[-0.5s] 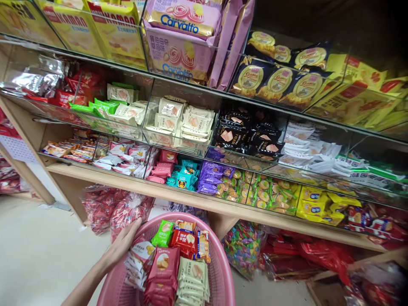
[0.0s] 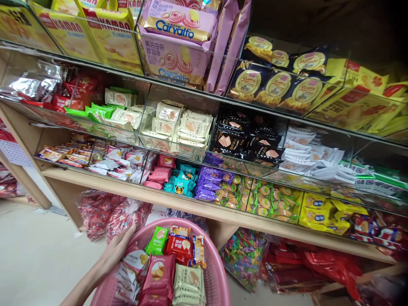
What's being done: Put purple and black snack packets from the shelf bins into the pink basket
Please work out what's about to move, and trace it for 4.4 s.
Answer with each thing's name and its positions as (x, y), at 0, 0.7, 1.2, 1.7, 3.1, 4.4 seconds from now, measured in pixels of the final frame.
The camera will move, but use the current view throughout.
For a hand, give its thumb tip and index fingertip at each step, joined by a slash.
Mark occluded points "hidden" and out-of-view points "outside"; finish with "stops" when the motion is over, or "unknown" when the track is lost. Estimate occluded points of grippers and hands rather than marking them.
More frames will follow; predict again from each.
pink plastic basket: (162, 276) (155, 274) (152, 277) stops
bunch of purple snack packets: (208, 185) (208, 185) (207, 185) (208, 185) (183, 231) outside
left hand: (134, 228)/(138, 225) (121, 235)/(127, 226) (118, 235)/(117, 218) (202, 232)/(207, 221) (173, 228)/(165, 210) outside

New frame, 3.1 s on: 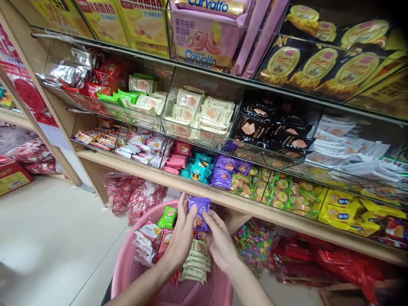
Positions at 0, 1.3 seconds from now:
bunch of purple snack packets: (199, 212) outside
left hand: (193, 206)/(183, 191) outside/(184, 285)
right hand: (204, 213)/(202, 210) outside/(171, 284)

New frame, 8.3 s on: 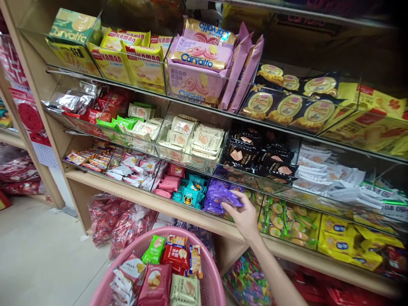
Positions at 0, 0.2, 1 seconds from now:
bunch of purple snack packets: (225, 197) (218, 215) (190, 285)
right hand: (223, 204)/(229, 193) (221, 225)/(224, 211) (194, 297)/(194, 268)

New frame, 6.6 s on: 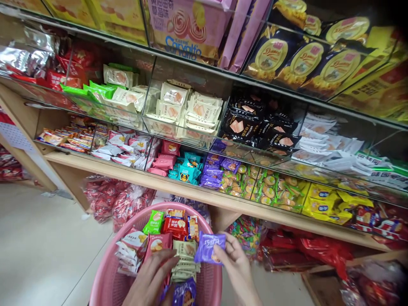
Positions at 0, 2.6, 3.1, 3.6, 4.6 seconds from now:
bunch of purple snack packets: (209, 248) hidden hidden (183, 283) hidden
purple snack packet: hidden (213, 167) (215, 168) (226, 189) (187, 287)
right hand: (217, 244)/(219, 233) (213, 173)/(212, 170) (216, 171)/(217, 168) (231, 197)/(231, 191) (190, 283)/(188, 271)

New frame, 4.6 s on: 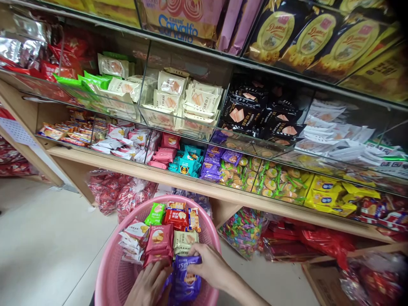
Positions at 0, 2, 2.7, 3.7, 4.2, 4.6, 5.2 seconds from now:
purple snack packet: (231, 157) (230, 157) (230, 157) (219, 154) (219, 155) (223, 161) (224, 202)
right hand: (190, 270)/(189, 259) (224, 166)/(223, 163) (222, 166)/(220, 168) (226, 157)/(225, 162) (229, 159)/(228, 162) (233, 159)/(232, 162) (236, 189)/(234, 193)

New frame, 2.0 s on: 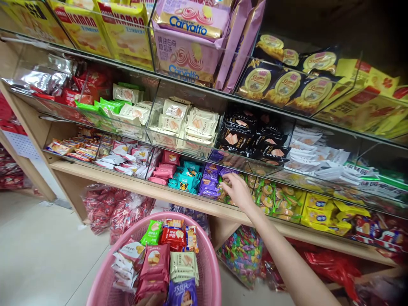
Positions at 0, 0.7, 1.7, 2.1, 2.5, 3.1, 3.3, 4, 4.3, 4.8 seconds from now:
purple snack packet: (228, 174) (228, 174) (218, 171) (218, 172) (221, 178) (223, 219) (198, 270) (185, 281) (187, 295) (185, 298)
right hand: (222, 183)/(221, 180) (220, 183)/(219, 184) (224, 175)/(223, 179) (227, 176)/(226, 179) (231, 177)/(230, 179) (234, 207)/(232, 210) (204, 243)/(202, 248) (193, 283)/(196, 259) (193, 290)/(197, 270) (193, 295)/(193, 274)

